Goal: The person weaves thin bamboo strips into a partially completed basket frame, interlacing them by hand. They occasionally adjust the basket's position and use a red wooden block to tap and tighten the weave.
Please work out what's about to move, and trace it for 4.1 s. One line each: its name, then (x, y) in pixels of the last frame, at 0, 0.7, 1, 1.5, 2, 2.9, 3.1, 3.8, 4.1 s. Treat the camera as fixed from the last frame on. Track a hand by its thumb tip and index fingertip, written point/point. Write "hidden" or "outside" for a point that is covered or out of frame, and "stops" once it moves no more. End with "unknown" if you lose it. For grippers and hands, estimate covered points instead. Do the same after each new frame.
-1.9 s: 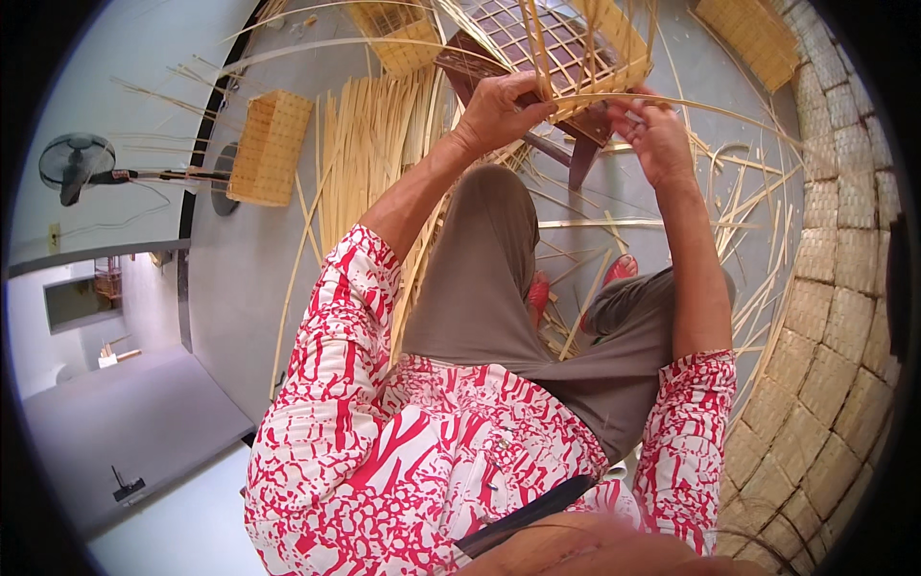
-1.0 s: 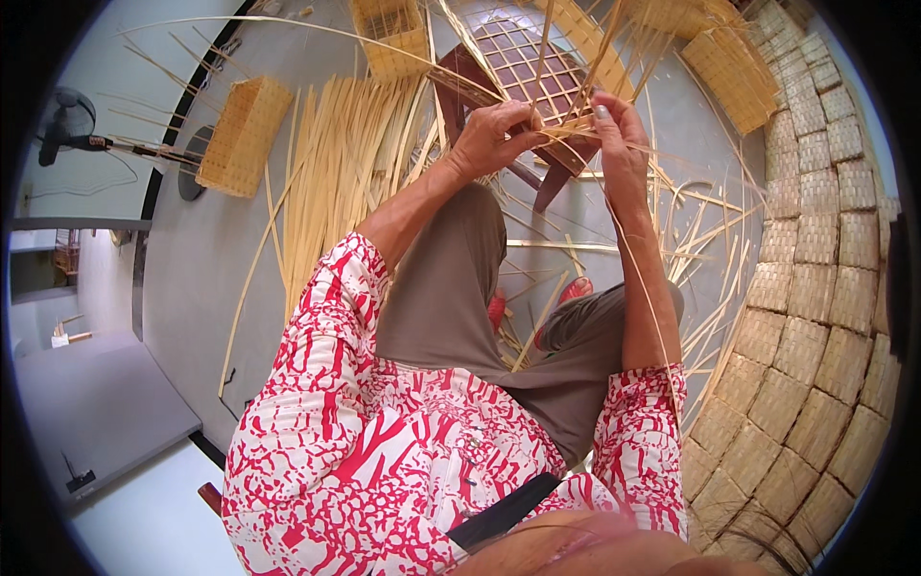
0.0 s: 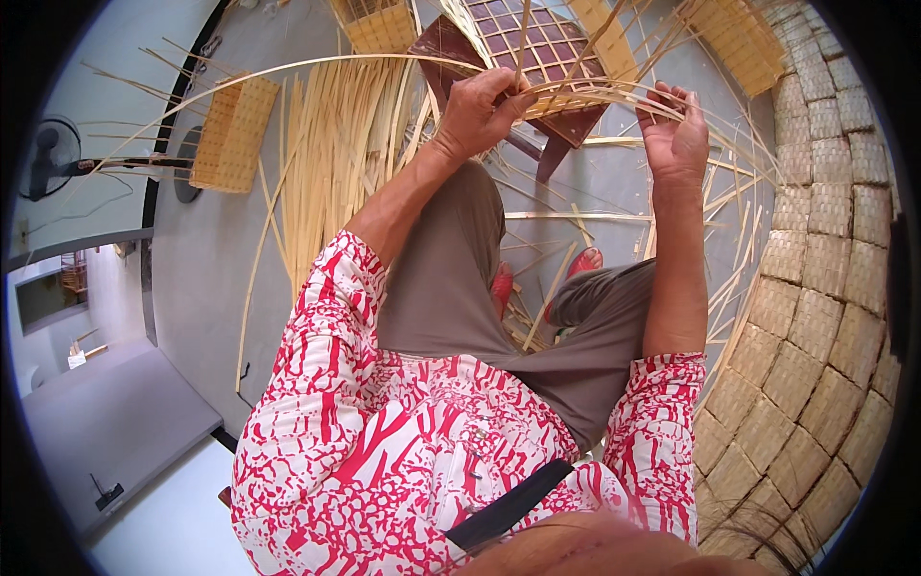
partially woven bamboo basket frame: (550, 46) (549, 53) (532, 69) (538, 50) (567, 60) (572, 38) (581, 50) (559, 83) (547, 83)
left hand: (534, 97)/(523, 92) (501, 96)/(493, 89) (468, 92)/(467, 86) (456, 47)/(452, 40) (470, 35)/(465, 22) (498, 65)/(486, 64) (496, 64)/(486, 60) (568, 102)/(562, 88) (567, 107)/(561, 98)
right hand: (694, 91)/(673, 85) (642, 121)/(673, 62) (630, 91)/(630, 88) (604, 119)/(590, 105) (617, 126)/(602, 111) (619, 126)/(604, 113) (619, 125)/(607, 111) (585, 120)/(578, 105) (583, 117)/(585, 112)

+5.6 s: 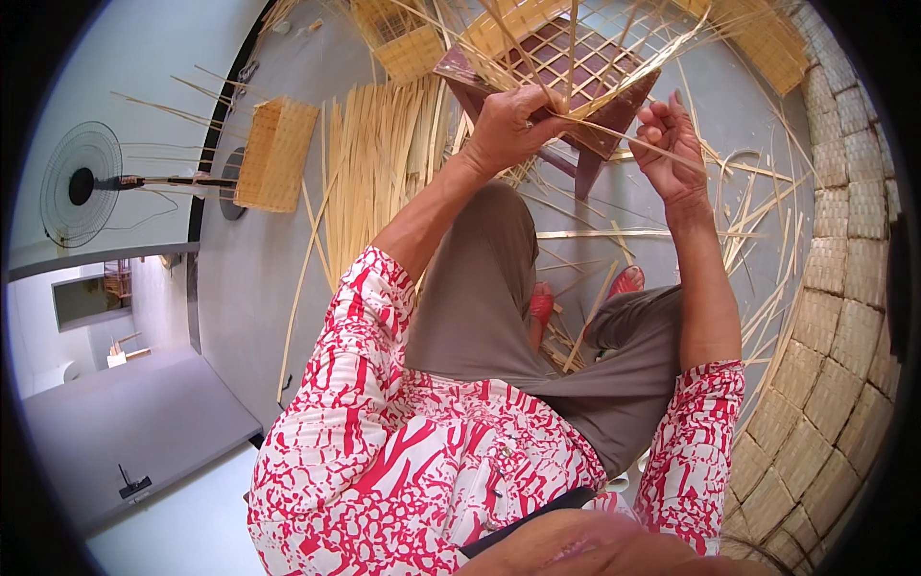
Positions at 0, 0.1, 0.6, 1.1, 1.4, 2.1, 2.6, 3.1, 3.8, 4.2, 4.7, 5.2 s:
partially woven bamboo basket frame: (573, 58) (578, 57) (573, 55) (566, 61) (572, 63) (578, 64) (572, 61) (576, 60) (584, 61) (586, 55) (603, 41) (596, 58)
left hand: (569, 124)/(562, 108) (570, 125)/(563, 108) (570, 126)/(561, 109) (570, 123)/(562, 109) (576, 118)/(569, 107) (573, 110)/(572, 99) (576, 111)/(572, 98) (571, 102)/(575, 95) (566, 114)/(567, 96) (552, 112)/(551, 88) (544, 101)/(535, 89) (532, 97)/(519, 86)
right hand: (676, 100)/(659, 105) (662, 99)/(637, 101) (609, 109)/(602, 114) (634, 91)/(633, 72) (678, 92)/(655, 87) (672, 99)/(656, 100) (649, 87)/(607, 86) (636, 95)/(592, 86) (663, 107)/(657, 91) (690, 88)/(686, 58) (765, 113)/(751, 77) (783, 128)/(774, 115)

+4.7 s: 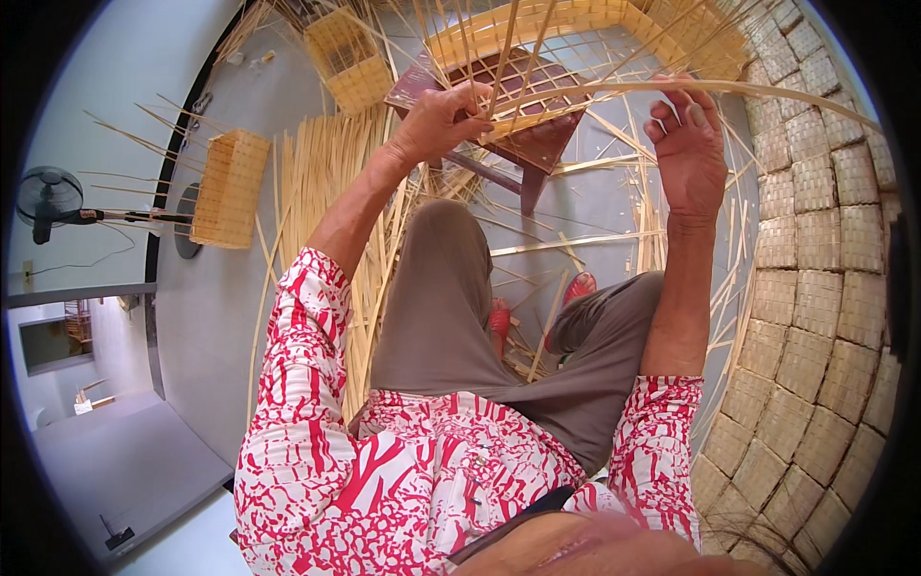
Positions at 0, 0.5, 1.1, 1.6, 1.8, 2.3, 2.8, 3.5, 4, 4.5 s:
partially woven bamboo basket frame: (540, 60) (533, 77) (535, 106) (524, 89) (527, 81) (542, 60) (536, 63) (534, 62) (511, 98) (513, 87)
left hand: (485, 123)/(476, 112) (473, 120)/(461, 109) (483, 115)/(478, 93) (453, 129)/(436, 96) (473, 160)/(475, 147) (552, 110)/(551, 98) (550, 117)/(545, 105) (545, 102)/(547, 95) (472, 129)/(475, 121) (562, 133)/(560, 121)
right hand: (696, 110)/(682, 79) (718, 123)/(708, 111) (654, 106)/(644, 101) (643, 100)/(633, 99) (623, 99)/(614, 100) (623, 130)/(619, 121) (565, 109)/(557, 91) (574, 107)/(568, 96) (606, 136)/(595, 139) (636, 158)/(631, 145)

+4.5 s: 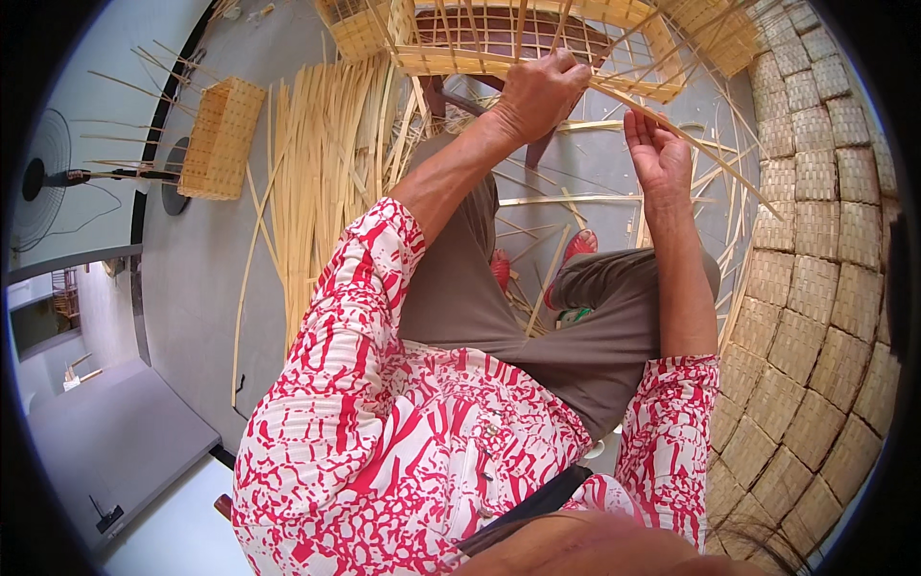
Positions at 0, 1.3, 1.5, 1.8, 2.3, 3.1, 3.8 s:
partially woven bamboo basket frame: (532, 36) (532, 27) (533, 19) (537, 22) (525, 11) (525, 5) (523, 15)
left hand: (584, 87)/(583, 75) (576, 72)/(577, 62) (548, 62)/(553, 51) (589, 102)/(608, 87) (615, 72)/(610, 63) (614, 76)/(611, 68) (621, 57)/(618, 53)
right hand: (654, 122)/(650, 110) (601, 83)/(598, 72) (582, 96)/(581, 77) (648, 128)/(647, 113) (692, 112)/(687, 109) (675, 65)/(668, 60) (722, 107)/(705, 100)

